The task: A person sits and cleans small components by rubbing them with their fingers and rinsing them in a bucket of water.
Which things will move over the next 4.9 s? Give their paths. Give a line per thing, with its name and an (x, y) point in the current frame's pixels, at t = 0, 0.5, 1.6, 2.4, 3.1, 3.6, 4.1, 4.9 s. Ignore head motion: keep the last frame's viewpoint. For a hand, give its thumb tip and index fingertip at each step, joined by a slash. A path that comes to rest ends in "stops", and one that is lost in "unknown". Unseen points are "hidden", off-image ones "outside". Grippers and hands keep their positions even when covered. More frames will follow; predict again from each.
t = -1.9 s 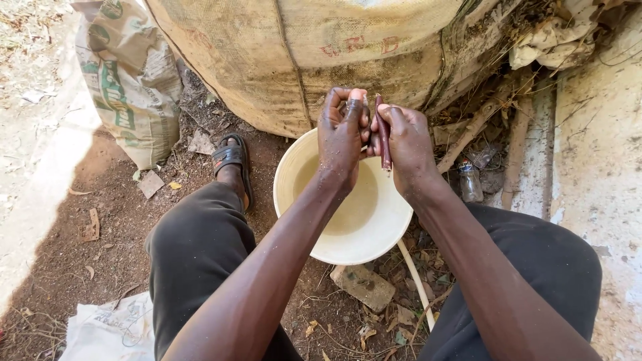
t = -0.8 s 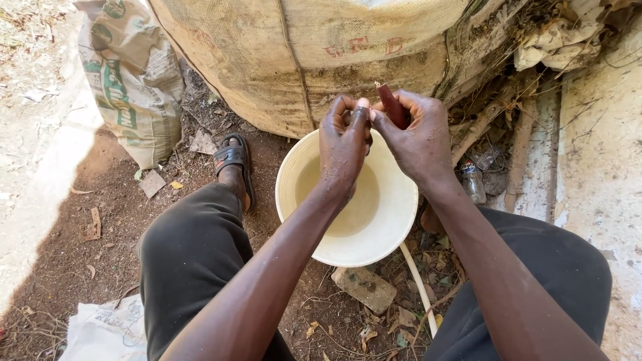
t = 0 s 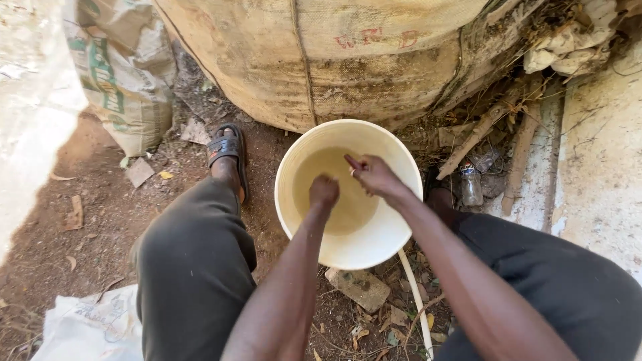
dark red pocket knife: (354, 164) (331, 187) (420, 155) (419, 147) (450, 132) (450, 140) (458, 174) (483, 199)
small clear tube: hidden hidden (393, 125) (413, 121) (416, 119) (412, 128) (421, 152) (433, 172)
left hand: (339, 179)/(335, 183) (317, 197)/(323, 202) (390, 105)/(397, 133) (425, 132)/(419, 126) (414, 121)/(419, 113) (412, 129)/(427, 118) (414, 151)/(424, 151) (452, 179)/(451, 172)
right hand: (354, 171)/(354, 171) (330, 184)/(329, 191) (421, 129)/(411, 122) (418, 115)/(405, 116) (430, 123)/(423, 117) (427, 129)/(422, 131) (436, 155)/(432, 177) (448, 179)/(462, 168)

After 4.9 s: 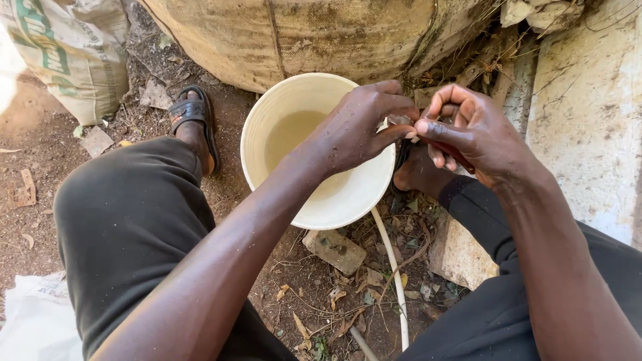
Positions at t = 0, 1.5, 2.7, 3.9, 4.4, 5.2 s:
dark red pocket knife: (449, 148) (419, 115) hidden (417, 96) (435, 93) (398, 115)
small clear tube: (400, 120) (382, 96) (358, 80) hidden hidden (351, 117)
left hand: (418, 127)/(419, 120) (395, 77)/(382, 107) (352, 65)/(361, 97) (317, 112)/(322, 118) (311, 180)/(316, 171) (352, 118)/(348, 132)
right hand: (415, 128)/(430, 117) (390, 111)/(391, 116) (364, 91)/(363, 98) (407, 101)/(401, 103) (417, 100)/(413, 106) (371, 120)/(372, 126)

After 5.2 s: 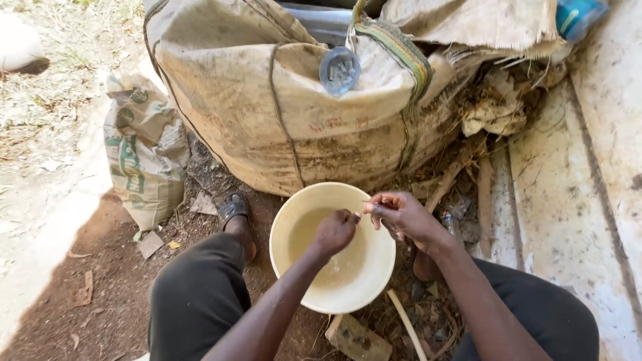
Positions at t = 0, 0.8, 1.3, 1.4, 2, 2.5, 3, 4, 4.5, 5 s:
dark red pocket knife: (386, 214) (406, 193) (388, 183) (385, 185) (376, 203) (387, 203) (383, 195) (377, 195) (386, 203) (397, 201)
small clear tube: (357, 215) (367, 192) (365, 178) (363, 179) (354, 181) (362, 176) hidden hidden (356, 190) (365, 187)
left hand: (358, 215)/(356, 226) (360, 184)/(373, 189) (357, 169)/(369, 180) (357, 170)/(367, 180) (350, 171)/(356, 175) (357, 165)/(365, 170) (369, 169)/(375, 175) (357, 161)/(359, 164) (353, 174)/(360, 189) (370, 187)/(371, 183)
right hand: (367, 218)/(369, 222) (396, 177)/(392, 173) (376, 181)/(379, 172) (372, 182)/(374, 174) (360, 190)/(357, 196) (368, 181)/(363, 190) (376, 185)/(371, 199) (357, 173)/(350, 182) (365, 194)/(362, 205) (376, 188)/(380, 203)

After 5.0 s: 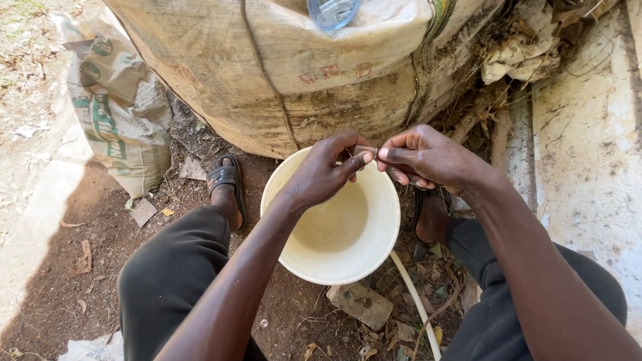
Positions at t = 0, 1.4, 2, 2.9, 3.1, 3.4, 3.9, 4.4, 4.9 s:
dark red pocket knife: (403, 168) (387, 157) (388, 153) (377, 158) (386, 147) (403, 141) (403, 143) (413, 142) (394, 165)
small clear tube: (365, 151) hidden hidden hidden (377, 144) (374, 138) (394, 147) (385, 147) (376, 133)
left hand: (371, 152)/(373, 146) (374, 139)/(383, 159) (379, 146)/(391, 159) (361, 127)/(380, 141) (373, 139)/(387, 151) (366, 136)/(382, 136) (385, 144)/(398, 140) (388, 145)/(395, 136) (381, 140)/(377, 127)
right hand: (379, 154)/(383, 172) (381, 116)/(376, 132) (385, 114)/(377, 129) (370, 113)/(364, 133) (378, 115)/(372, 130) (409, 106)/(393, 115) (407, 108)/(395, 123) (415, 106)/(405, 120) (380, 124)/(379, 139)

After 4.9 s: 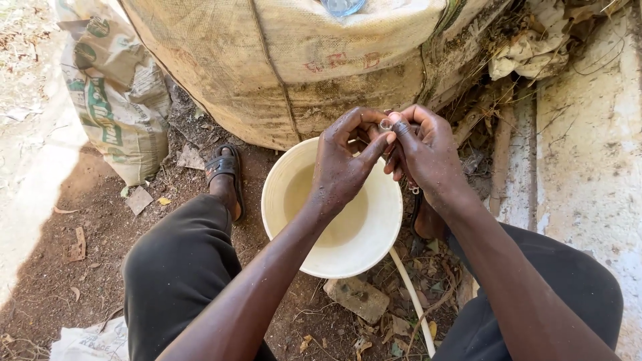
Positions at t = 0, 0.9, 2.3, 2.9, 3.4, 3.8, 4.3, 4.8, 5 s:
dark red pocket knife: (403, 158) (397, 150) (392, 158) (398, 150) (404, 147) (394, 156) (392, 161) (433, 162) (418, 147)
small clear tube: (386, 125) (363, 137) (358, 146) (361, 136) (366, 136) (361, 149) (363, 159) (375, 136) (375, 135)
left hand: (392, 133)/(388, 119) (375, 139)/(375, 133) (365, 153)/(365, 150) (377, 140)/(370, 131) (374, 141)/(383, 125) (371, 151)/(375, 146) (369, 164)/(371, 161) (381, 141)/(387, 128) (384, 138)/(392, 121)
right hand: (391, 115)/(389, 132) (384, 138)/(377, 148) (377, 150)/(372, 153) (393, 140)/(384, 150) (385, 141)/(377, 154) (377, 146)/(374, 160) (385, 159)/(376, 167) (415, 140)/(405, 154) (409, 132)/(399, 124)

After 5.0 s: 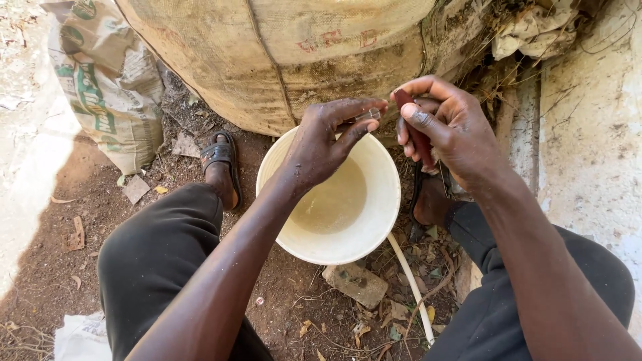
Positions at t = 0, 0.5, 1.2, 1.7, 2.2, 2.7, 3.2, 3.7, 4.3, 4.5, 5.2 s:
dark red pocket knife: (415, 128) (382, 140) (405, 106) (403, 125) (409, 122) (399, 134) (389, 145) (387, 146) (390, 135) (411, 120) (417, 130)
small clear tube: (369, 115) (363, 120) (372, 126) (378, 117) (375, 130) (371, 132) hidden hidden (380, 141) (381, 126) hidden
left hand: (379, 119)/(388, 100) (378, 122)/(388, 115) (385, 130)/(395, 122) (380, 125)/(384, 116) (380, 139)/(382, 136) (379, 132)/(382, 131) (393, 140)/(390, 141) (389, 138)/(390, 138) (383, 142)/(383, 141) (382, 133)/(385, 128) (309, 210)/(312, 210)
right hand: (406, 112)/(395, 104) (376, 104)/(378, 118) (403, 70)/(404, 94) (405, 92)/(403, 111) (403, 85)/(404, 102) (386, 105)/(388, 118) (384, 99)/(386, 116) (384, 101)/(383, 117) (385, 98)/(383, 113) (407, 80)/(401, 94) (415, 117)/(424, 133)

